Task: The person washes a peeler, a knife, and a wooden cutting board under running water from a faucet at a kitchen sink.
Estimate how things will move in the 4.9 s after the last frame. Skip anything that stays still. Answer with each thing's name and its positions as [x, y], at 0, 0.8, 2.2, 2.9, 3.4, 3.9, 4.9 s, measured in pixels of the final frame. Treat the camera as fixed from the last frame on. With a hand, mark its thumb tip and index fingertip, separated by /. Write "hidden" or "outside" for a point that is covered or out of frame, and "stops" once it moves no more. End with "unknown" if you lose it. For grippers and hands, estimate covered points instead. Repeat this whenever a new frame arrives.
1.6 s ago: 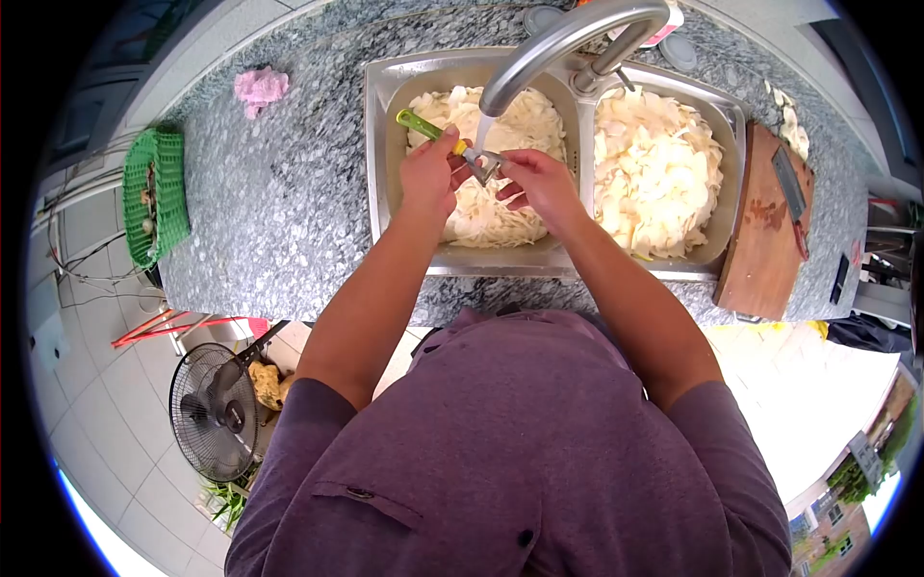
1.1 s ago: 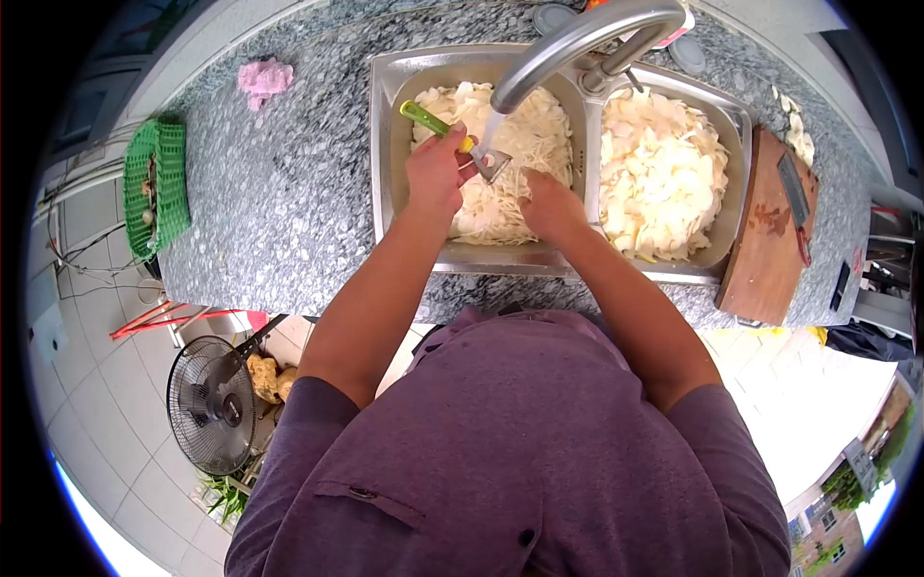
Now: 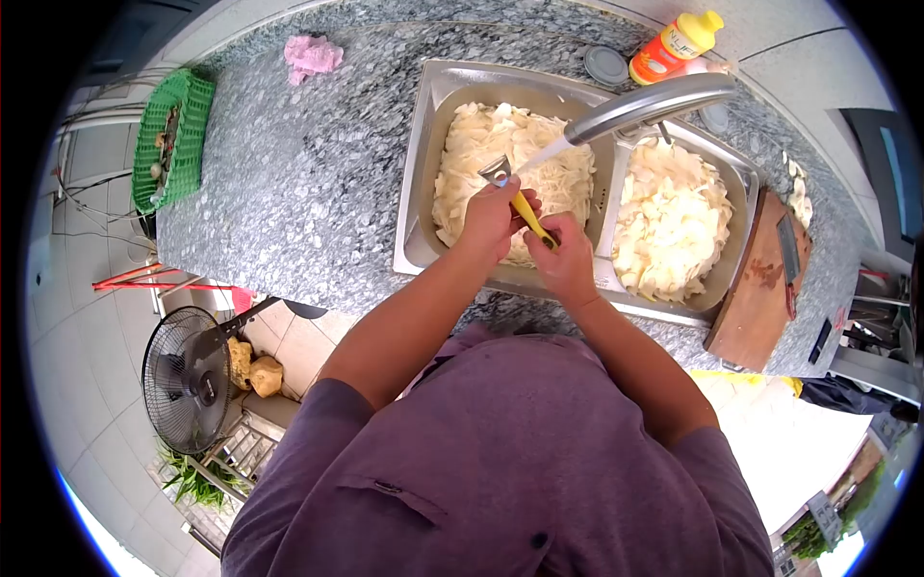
yellow-green handled peeler: [520, 203] [552, 205] [509, 125] hidden hidden hidden [496, 125]
left hand: [514, 174]/[523, 181] [518, 155]/[534, 164] [557, 139]/[554, 144] [546, 141]/[545, 142] [549, 144]/[550, 145] [543, 159]/[535, 163] [583, 180]/[536, 162]
right hand: [530, 236]/[547, 227] [557, 221]/[569, 221] [565, 142]/[573, 154] [521, 127]/[517, 138] [499, 195]/[484, 177] [458, 216]/[446, 205] [496, 136]/[499, 148]

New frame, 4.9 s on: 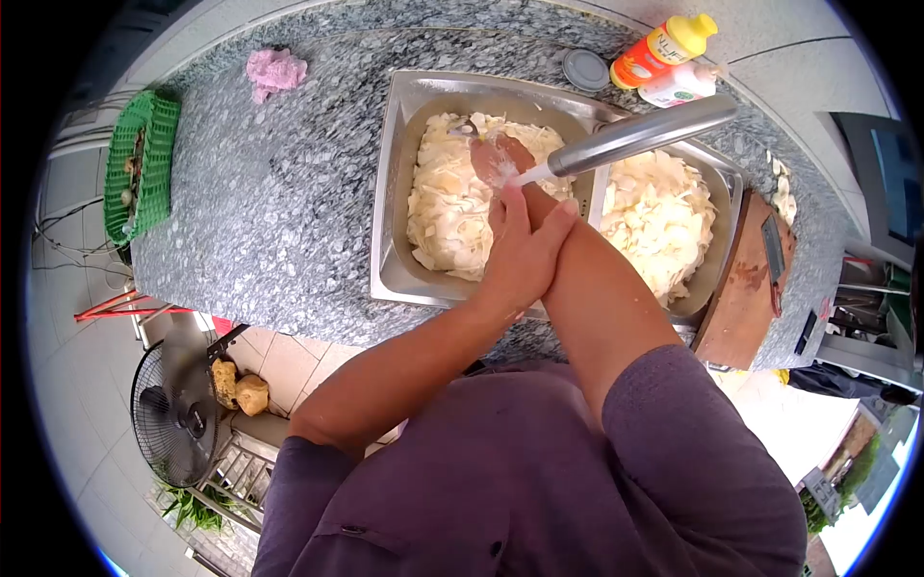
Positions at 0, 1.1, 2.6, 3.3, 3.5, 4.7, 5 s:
yellow-green handled peeler: [469, 133] [503, 150] [134, 159] stops
cleaver with red-brown handle: [774, 260] [774, 260] [774, 260] [774, 260] [772, 259] [509, 204] [485, 194]
left hand: [566, 206]/[514, 182] [507, 179]/[520, 188] [194, 149]/[206, 144] [533, 295]/[534, 271] [649, 332]/[649, 309] [495, 236]/[509, 264] [460, 240]/[472, 270]
right hand: [471, 150]/[474, 162] [496, 182]/[501, 176] [628, 330]/[636, 332] [739, 305]/[751, 298] [774, 305]/[787, 302] [552, 283]/[556, 226] [442, 198]/[467, 147]

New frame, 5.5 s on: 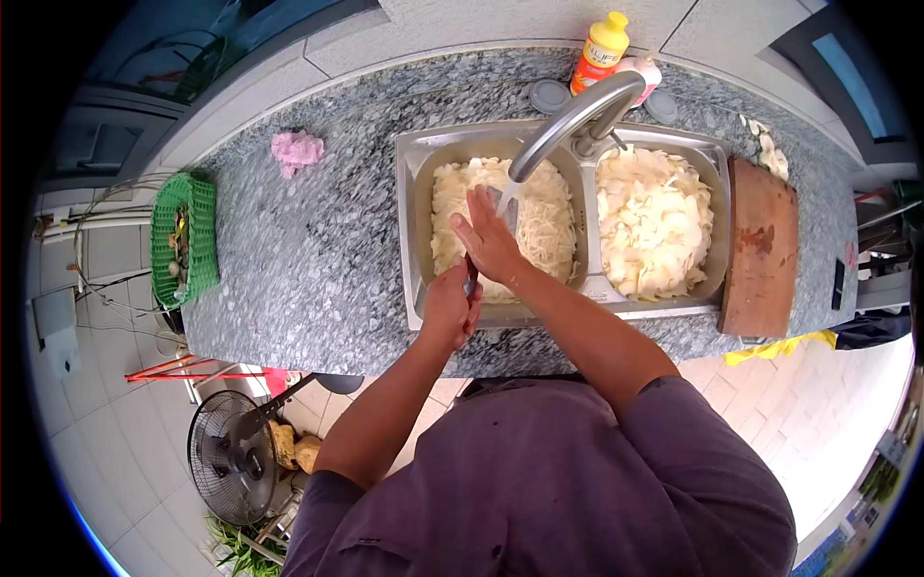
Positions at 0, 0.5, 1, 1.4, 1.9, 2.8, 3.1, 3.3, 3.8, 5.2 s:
cleaver with red-brown handle: [491, 234] [491, 244] [483, 229] [481, 227] [486, 224] [493, 218] [496, 215] [498, 215] [503, 218] [506, 233]
left hand: [460, 261]/[475, 287] [461, 265]/[479, 286] [459, 270]/[476, 297] [455, 273]/[472, 291] [456, 272]/[475, 282] [460, 265]/[477, 291] [460, 261]/[478, 287] [464, 261]/[481, 285] [462, 262]/[484, 292] [468, 281]/[487, 298]
right hand: [451, 221]/[473, 192] [486, 204]/[511, 166] [502, 238]/[504, 235] [487, 268]/[486, 263] [493, 262]/[495, 260] [500, 265]/[498, 260] [509, 253]/[505, 246] [505, 265]/[498, 255] [509, 270]/[507, 263] [472, 277]/[475, 232]

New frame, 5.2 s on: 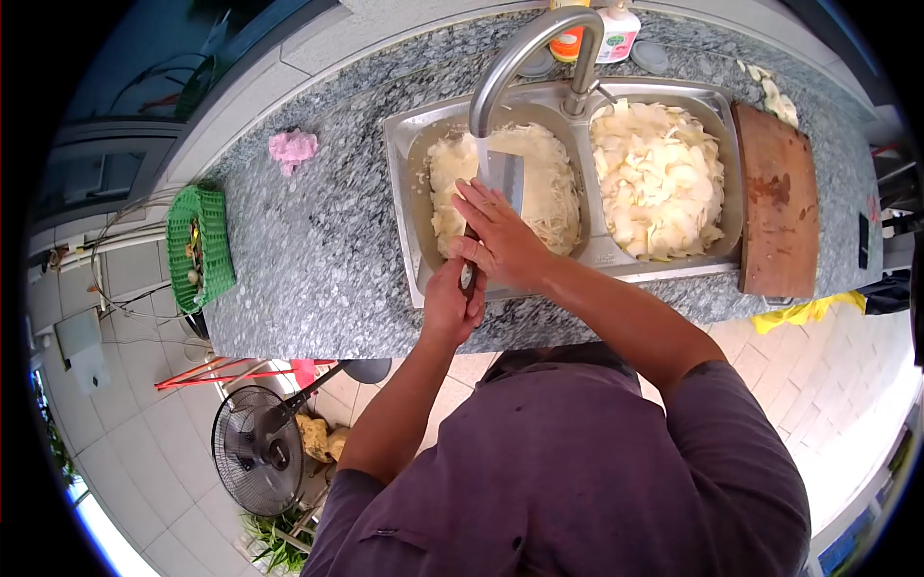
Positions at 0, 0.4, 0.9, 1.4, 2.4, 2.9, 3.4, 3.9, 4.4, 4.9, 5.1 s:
cleaver with red-brown handle: [495, 199] [501, 226] [487, 221] [482, 216] [486, 206] [495, 198] [496, 186] [503, 171] [485, 203] [476, 233] [476, 237]
left hand: [456, 250]/[478, 266] [469, 256]/[494, 268] [455, 258]/[478, 265] [447, 263]/[473, 267] [452, 250]/[479, 255] [458, 245]/[479, 271] [480, 223]/[498, 231] [497, 192]/[511, 202] [485, 209]/[486, 207] [468, 234]/[478, 233] [474, 241]/[481, 238]
right hand: [457, 245]/[458, 200] [475, 174]/[504, 137] [497, 195]/[501, 169] [494, 232]/[493, 229] [515, 241]/[507, 234] [504, 245]/[499, 234] [522, 225]/[527, 221] [510, 223]/[514, 226] [515, 237]/[521, 249] [499, 234]/[520, 243] [494, 225]/[523, 241]

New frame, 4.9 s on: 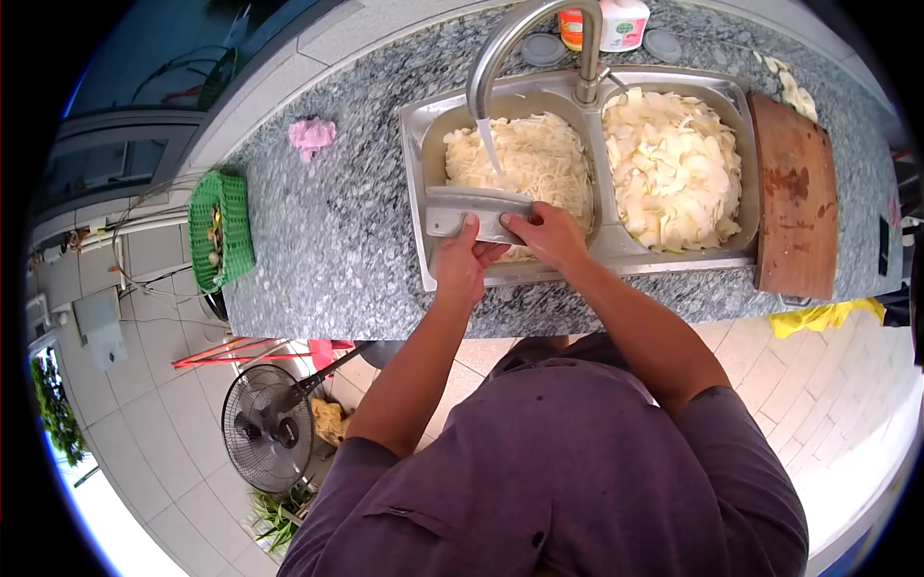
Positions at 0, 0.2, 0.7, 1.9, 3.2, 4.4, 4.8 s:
cleaver with red-brown handle: [484, 216] [484, 220] [494, 206] [542, 169] [501, 208] [532, 184] [534, 182]
left hand: [475, 217]/[486, 217] [480, 224]/[489, 222] [456, 205]/[458, 205] [501, 162]/[502, 168] [484, 253]/[480, 242] [496, 167]/[502, 191] [511, 203]/[504, 216]
right hand: [505, 218]/[529, 229] [501, 209]/[531, 227] [524, 215]/[538, 227] [566, 197]/[570, 199] [491, 243]/[501, 188] [562, 152]/[564, 153] [578, 152]/[571, 153]

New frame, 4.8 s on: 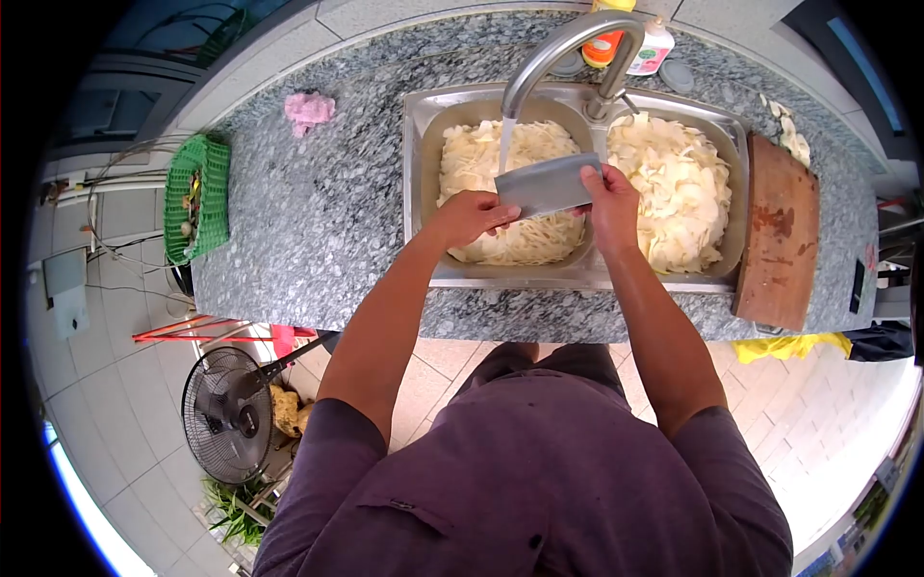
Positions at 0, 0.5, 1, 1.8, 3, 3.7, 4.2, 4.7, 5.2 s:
cleaver with red-brown handle: [540, 189] [524, 191] [502, 192] [503, 167] [489, 169] [526, 161] [489, 191] [503, 178] [499, 185]
left hand: [514, 207]/[504, 218] [488, 224]/[476, 220] [475, 230]/[467, 228] [493, 196]/[473, 182] [476, 210]/[462, 193] [511, 166]/[511, 184] [465, 210]/[485, 234] [461, 180]/[488, 193] [466, 200]/[486, 222]
right hand: [589, 167]/[580, 166] [479, 243]/[491, 190] [485, 217]/[516, 167] [546, 205]/[552, 206] [638, 234]/[639, 236] [588, 218]/[591, 210] [453, 151]/[479, 133] [451, 178]/[474, 153] [443, 183]/[472, 157]

